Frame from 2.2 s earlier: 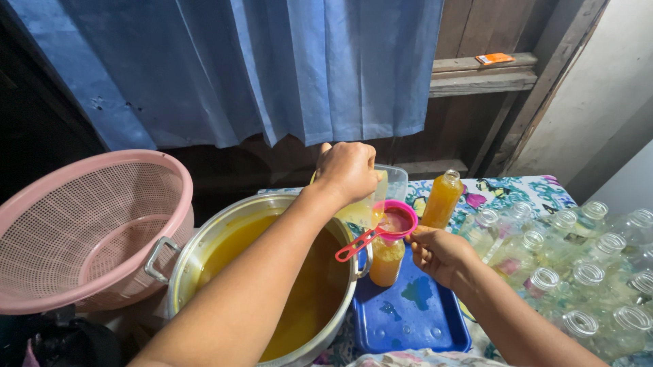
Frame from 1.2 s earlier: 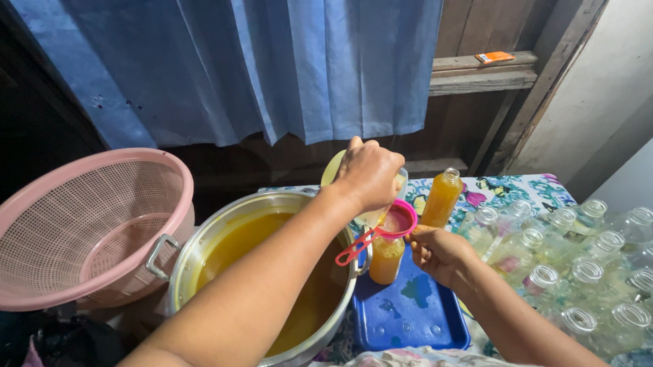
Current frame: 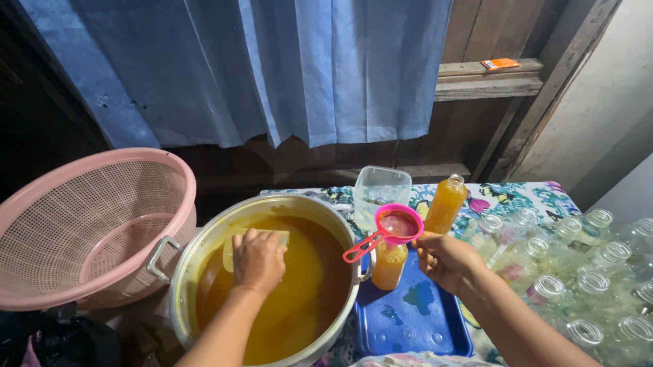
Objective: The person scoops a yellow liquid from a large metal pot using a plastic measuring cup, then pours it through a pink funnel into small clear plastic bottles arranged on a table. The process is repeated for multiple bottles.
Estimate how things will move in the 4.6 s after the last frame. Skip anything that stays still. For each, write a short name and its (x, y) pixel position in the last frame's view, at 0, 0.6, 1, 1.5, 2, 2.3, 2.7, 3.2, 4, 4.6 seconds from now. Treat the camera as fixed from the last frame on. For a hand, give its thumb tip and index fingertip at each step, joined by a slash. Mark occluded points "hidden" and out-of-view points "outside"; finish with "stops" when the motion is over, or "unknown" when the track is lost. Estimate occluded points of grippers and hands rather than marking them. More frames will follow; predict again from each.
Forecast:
clear plastic measuring cup: (255, 248) (289, 251) (315, 211) (352, 197) (361, 204) (362, 205) (361, 205) (361, 205) (330, 198) (316, 206)
left hand: (283, 246)/(280, 240) (278, 228)/(266, 241) (305, 186)/(293, 193) (361, 165)/(343, 167) (381, 173)/(365, 172) (382, 174)/(366, 174) (382, 175)/(366, 174) (379, 174)/(363, 174) (305, 170)/(299, 184) (286, 182)/(276, 197)

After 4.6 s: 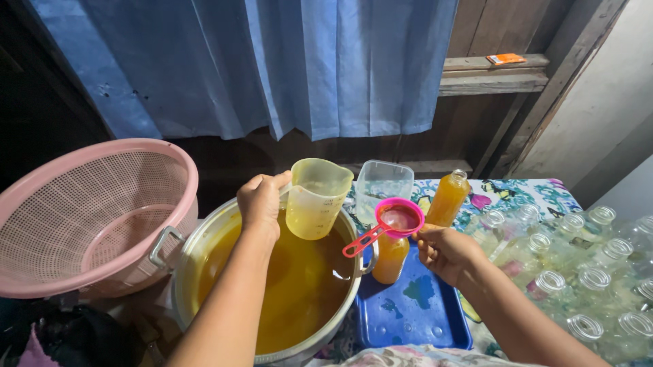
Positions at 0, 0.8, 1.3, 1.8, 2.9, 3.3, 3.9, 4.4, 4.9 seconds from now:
clear plastic measuring cup: (317, 198) (325, 193) (342, 192) (369, 187) (388, 179) (407, 180) (418, 189) (413, 190) (409, 189)
pink funnel with red strainer: (399, 217) (405, 209) (440, 256) (422, 292) (417, 291) stops
plastic bottle of yellow liquid: (391, 259) (391, 259) (391, 259) (391, 259) (414, 229) (485, 163) (492, 180) (472, 196) (473, 197)
left hand: (287, 173)/(278, 188) (296, 165)/(285, 182) (315, 164)/(305, 179) (335, 161)/(327, 177) (356, 161)/(351, 177) (375, 164)/(372, 179) (390, 174)/(384, 189) (384, 177)/(380, 191) (381, 176)/(376, 190)
right hand: (421, 232)/(416, 229) (434, 222)/(430, 220) (473, 260)/(468, 254) (438, 294)/(438, 287) (410, 216)/(413, 199) (486, 136)/(492, 122) (490, 165)/(499, 156) (469, 184)/(476, 174) (477, 205)/(483, 196)

